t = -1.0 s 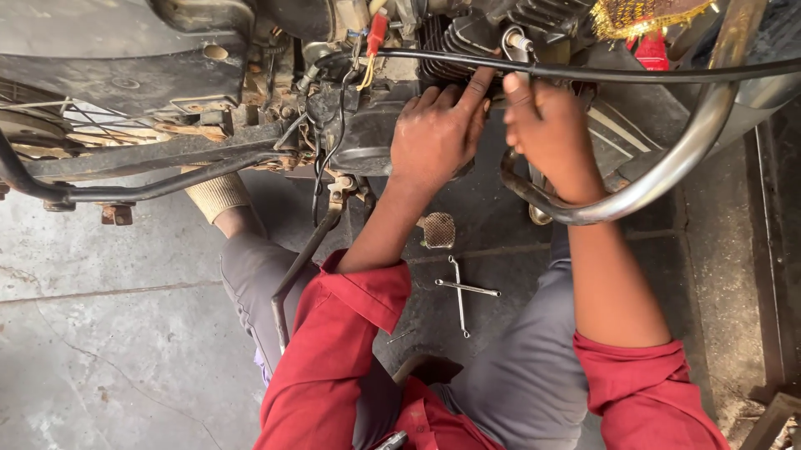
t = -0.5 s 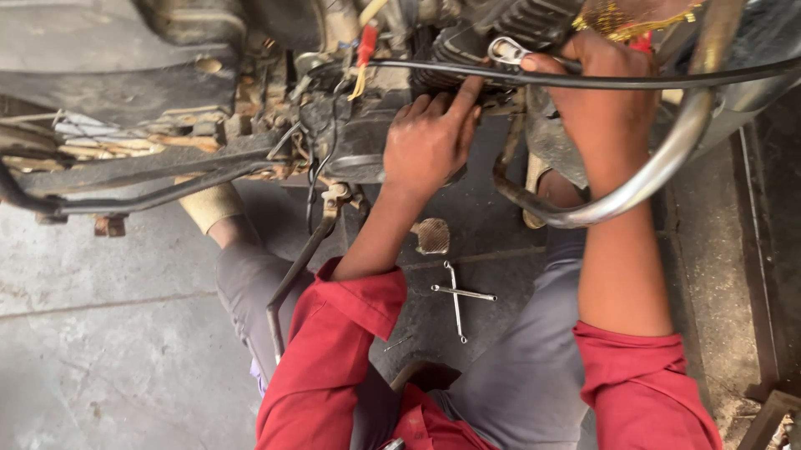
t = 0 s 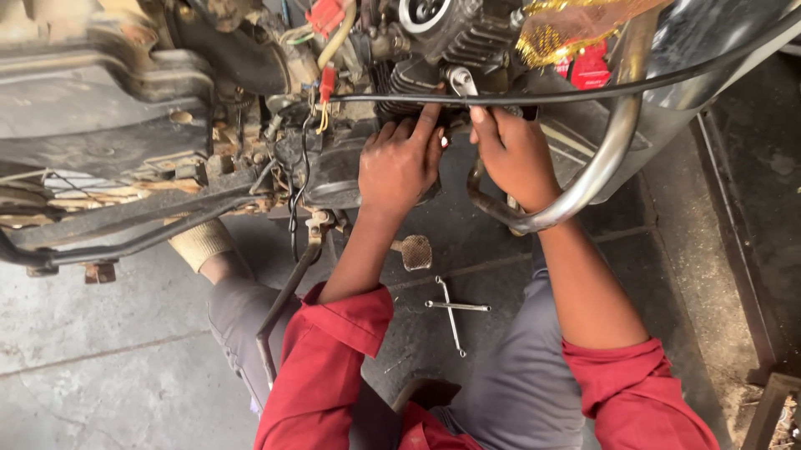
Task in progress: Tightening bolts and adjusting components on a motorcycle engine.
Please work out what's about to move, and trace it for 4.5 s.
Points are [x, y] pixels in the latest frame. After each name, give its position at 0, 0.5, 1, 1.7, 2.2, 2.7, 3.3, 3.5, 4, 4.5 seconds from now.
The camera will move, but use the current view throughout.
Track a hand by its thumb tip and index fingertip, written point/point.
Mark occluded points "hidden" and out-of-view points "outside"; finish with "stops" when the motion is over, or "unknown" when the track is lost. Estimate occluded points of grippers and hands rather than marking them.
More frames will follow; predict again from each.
large silver wrench: [489, 135] [517, 80] [496, 134] [477, 135] [512, 79] [491, 130] [511, 90] [495, 120] [496, 118] [513, 84]
right hand: [474, 109]/[477, 139] [469, 86]/[520, 81] [485, 105]/[488, 129] [455, 117]/[462, 151] [473, 81]/[516, 78] [486, 106]/[486, 133] [481, 81]/[504, 83] [475, 101]/[480, 103] [490, 107]/[499, 116] [487, 82]/[527, 78]

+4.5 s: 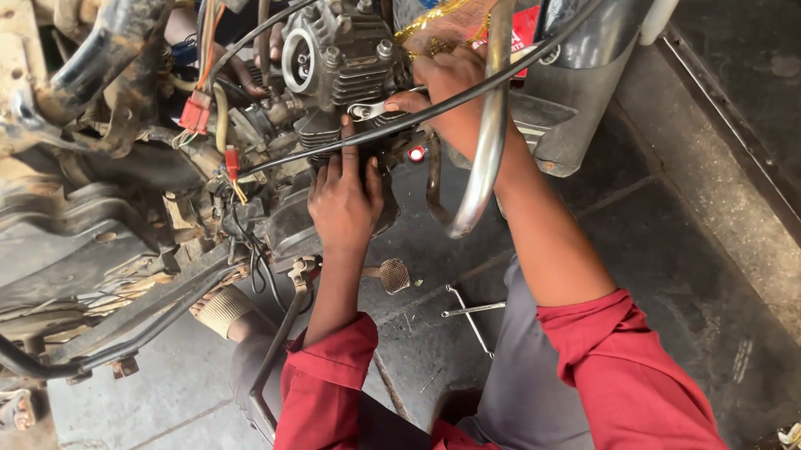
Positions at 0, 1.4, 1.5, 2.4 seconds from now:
large silver wrench: [416, 98] [414, 160] [414, 158] [414, 152]
right hand: [388, 105]/[430, 87] [433, 197]/[439, 186] [431, 179]/[439, 181] [405, 144]/[416, 172]

